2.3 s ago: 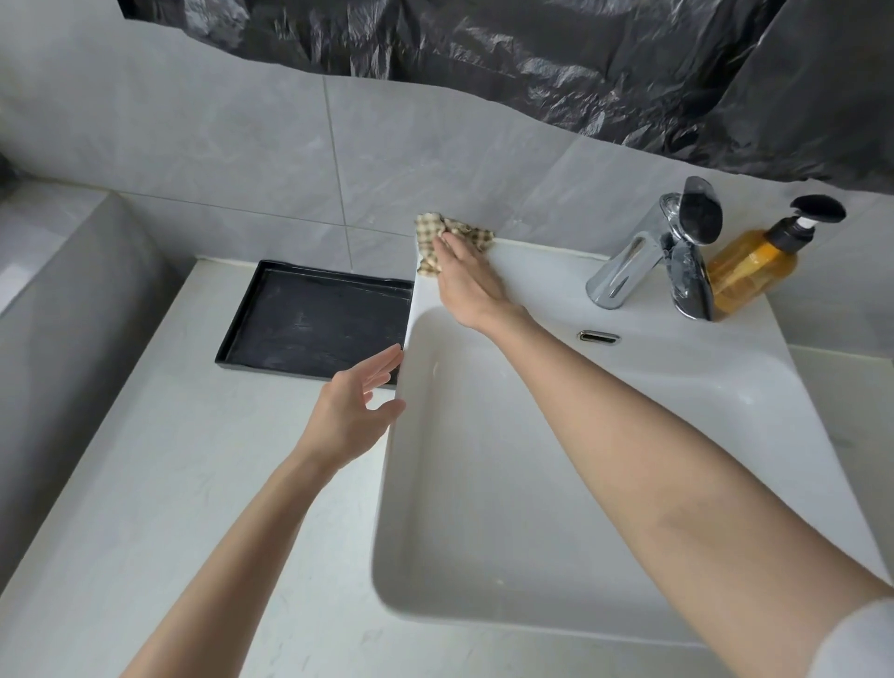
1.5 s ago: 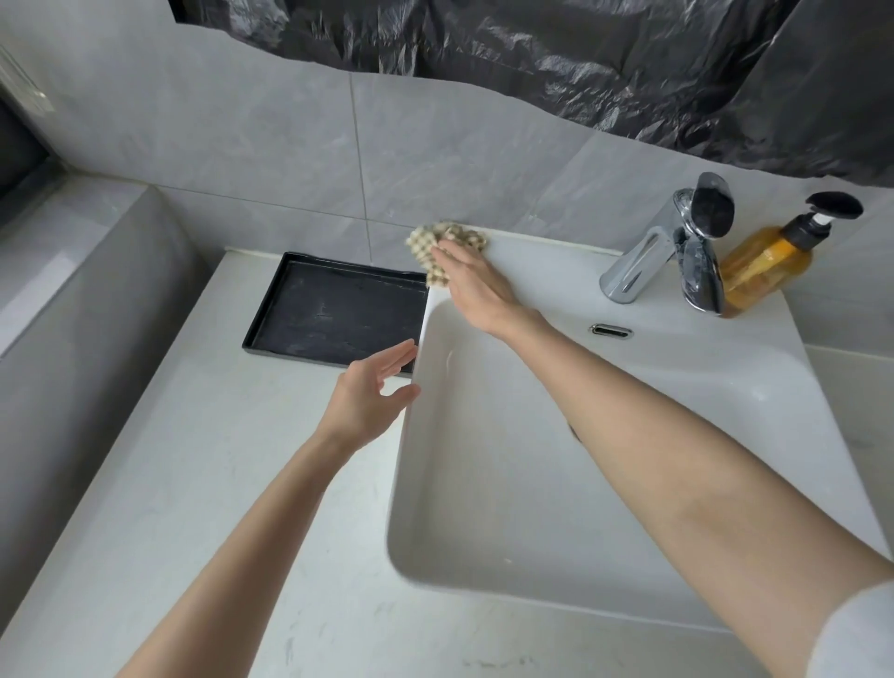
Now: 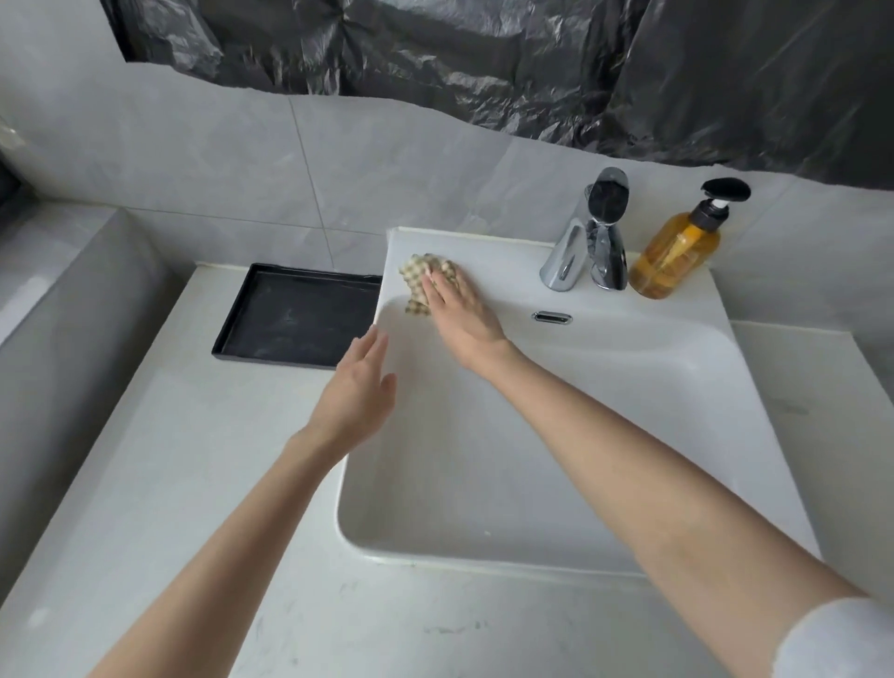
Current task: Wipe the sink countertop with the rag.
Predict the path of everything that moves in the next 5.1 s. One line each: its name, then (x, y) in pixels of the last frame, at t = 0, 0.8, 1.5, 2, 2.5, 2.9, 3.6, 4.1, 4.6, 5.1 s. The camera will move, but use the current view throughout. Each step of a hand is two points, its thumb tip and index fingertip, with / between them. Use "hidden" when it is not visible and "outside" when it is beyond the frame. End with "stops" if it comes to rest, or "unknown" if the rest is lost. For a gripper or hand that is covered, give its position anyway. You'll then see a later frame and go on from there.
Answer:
beige checkered rag: (423, 278) (631, 294) (702, 320) (705, 277) (701, 331) (577, 311) (358, 399) (416, 562) (741, 586) (799, 593)
left hand: (388, 370)/(379, 326) (515, 333)/(513, 290) (513, 332)/(520, 291) (505, 331)/(516, 290) (490, 334)/(493, 284) (401, 368)/(400, 319) (290, 404)/(296, 357) (342, 460)/(355, 407) (562, 501)/(567, 455) (588, 556)/(590, 528)
right hand: (448, 305)/(435, 264) (615, 317)/(600, 269) (706, 350)/(684, 304) (688, 298)/(692, 256) (693, 358)/(688, 311) (549, 336)/(549, 299) (386, 419)/(346, 391) (469, 561)/(422, 571) (794, 589)/(729, 584) (780, 619)/(844, 574)

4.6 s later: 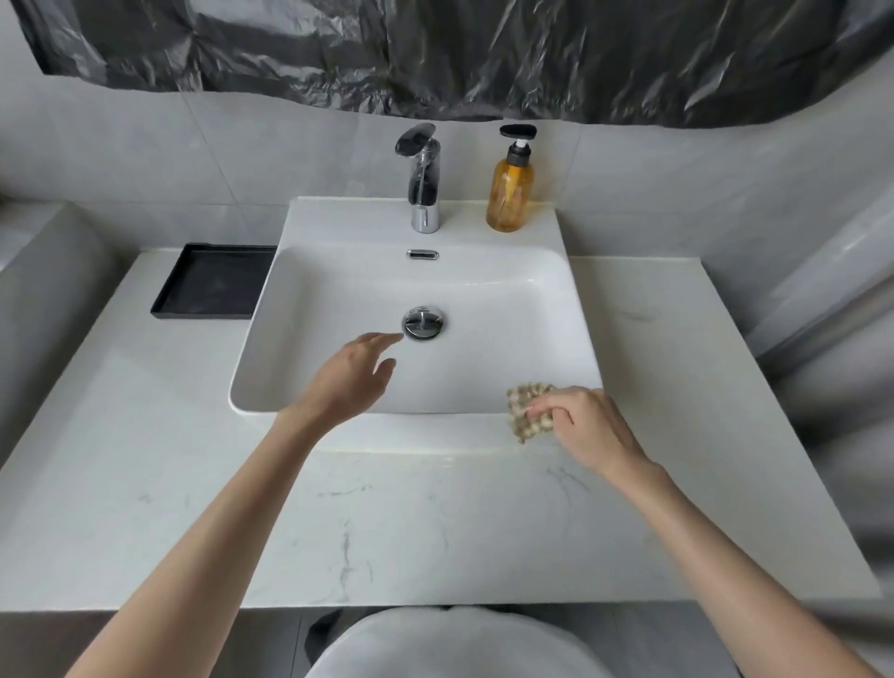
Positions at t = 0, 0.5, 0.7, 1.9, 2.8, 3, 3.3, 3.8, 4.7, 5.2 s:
beige checkered rag: (529, 411) (588, 422) (542, 434) (526, 428) (490, 429) (427, 422) (441, 440) (338, 427) (286, 447) (383, 428)
left hand: (387, 358)/(398, 331) (409, 395)/(421, 384) (379, 402)/(396, 398) (325, 410)/(346, 413) (308, 413)/(336, 411) (308, 413)/(338, 411) (289, 411)/(323, 398) (237, 407)/(269, 390) (175, 403)/(238, 382) (239, 406)/(274, 381)
right hand: (561, 404)/(524, 412) (574, 442)/(617, 402) (528, 446)/(576, 429) (504, 436)/(559, 427) (499, 430)/(527, 427) (407, 426)/(466, 418) (428, 428)/(478, 435) (303, 424)/(364, 419) (259, 435)/(314, 439) (367, 421)/(422, 427)

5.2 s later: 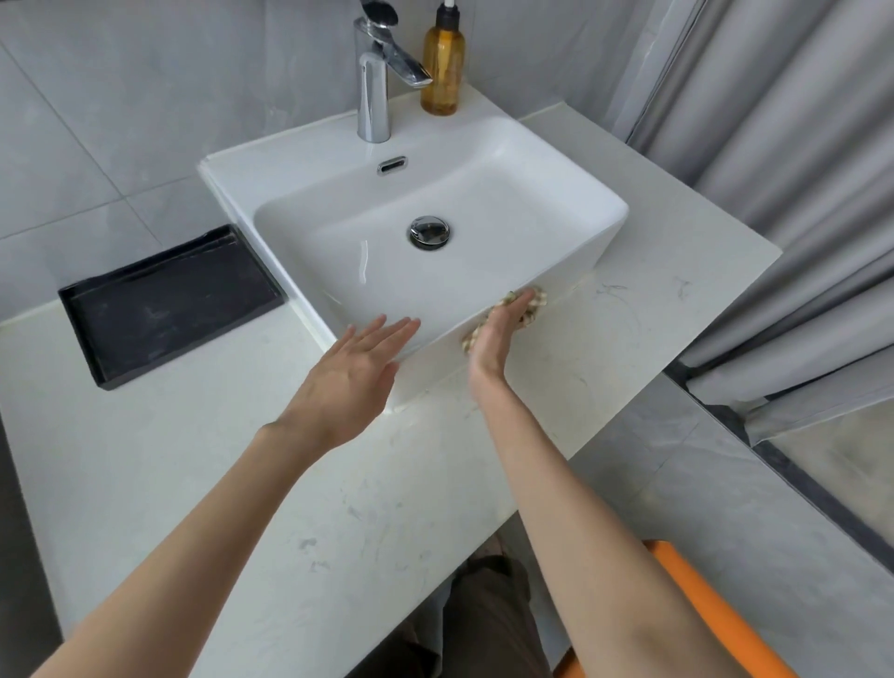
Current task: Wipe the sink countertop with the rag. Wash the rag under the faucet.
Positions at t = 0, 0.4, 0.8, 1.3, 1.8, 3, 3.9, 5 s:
beige checkered rag: (506, 310) (577, 259) (597, 258) (539, 302) (452, 364) (504, 171) (402, 187) (431, 154)
chrome faucet lever handle: (379, 13) (379, 13) (379, 13) (379, 13) (379, 13) (379, 13) (379, 13) outside
left hand: (389, 359)/(413, 311) (456, 314)/(473, 271) (516, 271)/(526, 246) (474, 294)/(490, 280) (379, 356)/(403, 338) (450, 142)/(453, 135) (377, 112)/(379, 125) (408, 97)/(412, 101)
right hand: (500, 305)/(530, 292) (574, 254)/(595, 243) (600, 243)/(598, 248) (563, 265)/(548, 281) (438, 377)/(473, 342) (498, 130)/(475, 129) (432, 22)/(417, 5) (380, 26)/(370, 10)

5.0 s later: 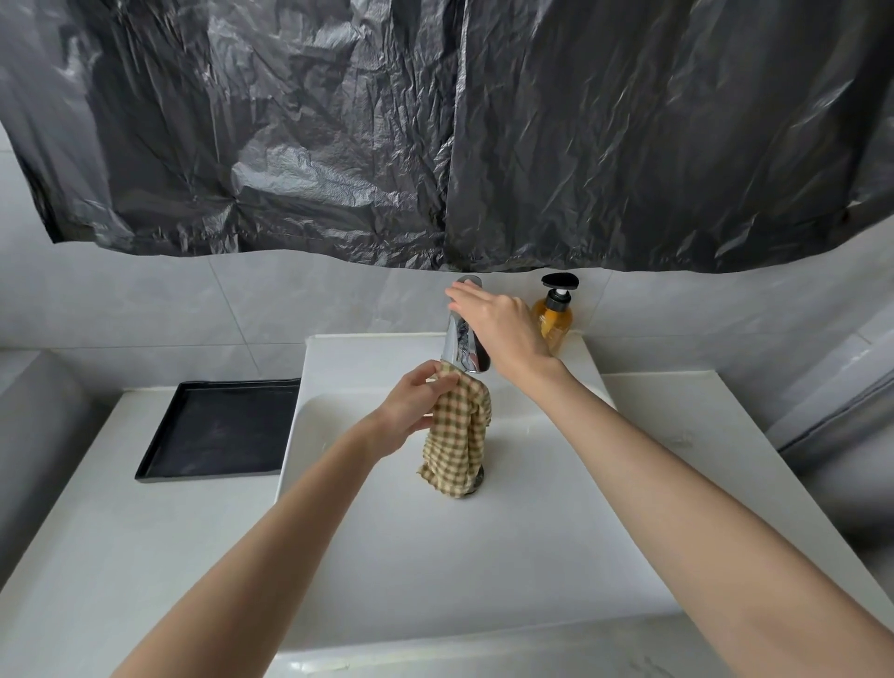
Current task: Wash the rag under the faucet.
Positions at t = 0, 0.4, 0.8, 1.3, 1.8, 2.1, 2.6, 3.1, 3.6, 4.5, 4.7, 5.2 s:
beige checkered rag: (455, 433) (458, 436) (456, 437) (456, 437) (468, 456) (457, 455) (455, 456) (467, 461) (452, 445) (471, 454) (463, 457) (454, 453)
left hand: (458, 375)/(460, 379) (459, 379)/(460, 384) (455, 379)/(456, 384) (452, 372)/(451, 381) (461, 376)/(466, 390) (456, 376)/(460, 390) (450, 378)/(457, 391) (466, 390)/(470, 403) (440, 379)/(433, 384) (464, 392)/(464, 408) (456, 389)/(459, 400) (453, 385)/(455, 395)
right hand: (457, 313)/(454, 299) (457, 306)/(453, 285) (480, 419)/(474, 417) (473, 417)/(467, 418) (479, 377)/(476, 390) (477, 375)/(475, 397) (465, 384)/(466, 407) (476, 380)/(472, 398) (486, 447)/(486, 426) (477, 372)/(471, 391) (465, 382)/(464, 401) (454, 389)/(454, 415)

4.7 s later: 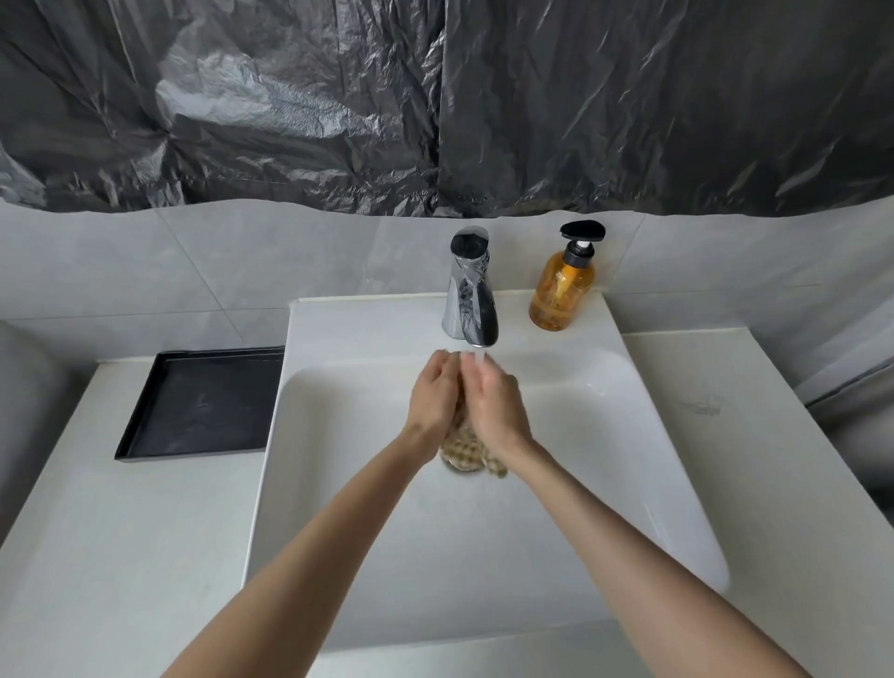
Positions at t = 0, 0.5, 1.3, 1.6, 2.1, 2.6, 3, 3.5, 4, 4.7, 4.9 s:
beige checkered rag: (467, 439) (456, 435) (474, 430) (470, 428) (473, 410) (480, 397) (465, 411) (465, 447) (482, 390) (478, 409) (484, 378)
left hand: (459, 361)/(462, 375) (454, 357)/(457, 369) (472, 353)/(486, 372) (461, 351)/(475, 369) (447, 353)/(452, 332) (467, 390)/(459, 391) (458, 358)/(455, 363) (457, 351)/(455, 373) (459, 368)/(465, 378) (473, 361)/(477, 363) (478, 387)/(483, 386)
right hand: (469, 353)/(468, 376) (455, 363)/(456, 392) (493, 343)/(489, 373) (476, 341)/(466, 366) (462, 358)/(449, 369) (510, 332)/(498, 355) (474, 374)/(481, 399) (465, 344)/(469, 361) (486, 314)/(475, 341) (506, 335)/(483, 351) (506, 333)/(494, 343)

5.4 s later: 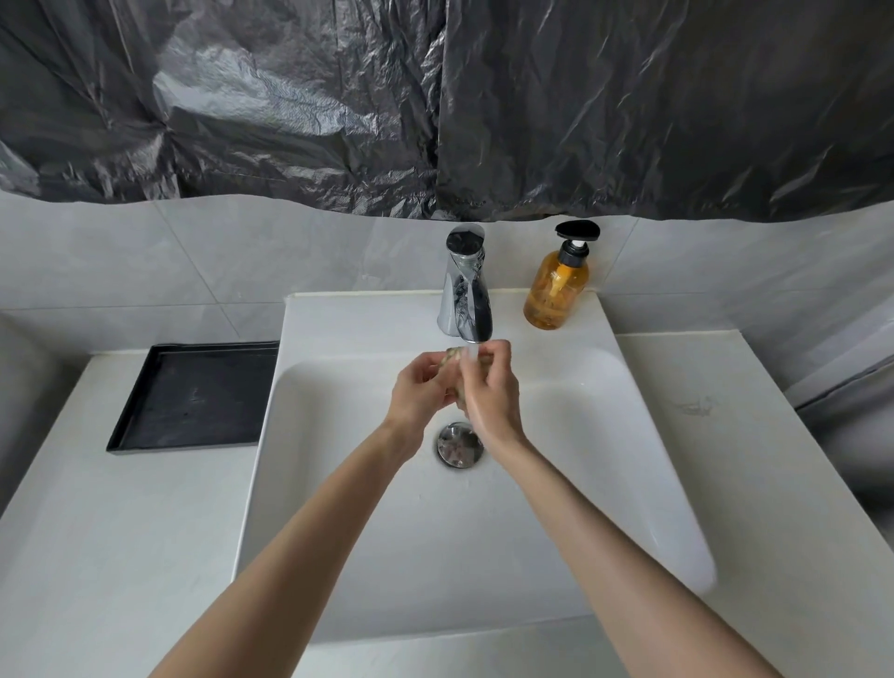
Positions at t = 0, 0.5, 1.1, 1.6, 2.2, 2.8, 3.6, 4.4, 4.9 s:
beige checkered rag: (458, 377) (466, 367) (461, 378) (464, 376) (447, 377) (442, 375) (428, 440) (399, 472) (456, 455)
chrome faucet lever handle: (465, 240) (465, 240) (465, 240) (465, 240) (465, 240) (462, 242) (463, 270) stops
left hand: (460, 356)/(460, 365) (451, 360)/(454, 353) (462, 362)/(460, 381) (446, 371)/(452, 356) (468, 371)/(449, 377) (432, 354)/(421, 357) (398, 405)/(406, 399) (431, 361)/(422, 381) (399, 353)/(395, 375)
right hand: (460, 345)/(468, 355) (476, 329)/(454, 351) (479, 343)/(474, 365) (465, 348)/(469, 357) (479, 336)/(458, 376) (473, 271)/(456, 235) (454, 386)/(448, 387) (421, 415)/(447, 395) (452, 398)/(457, 389)

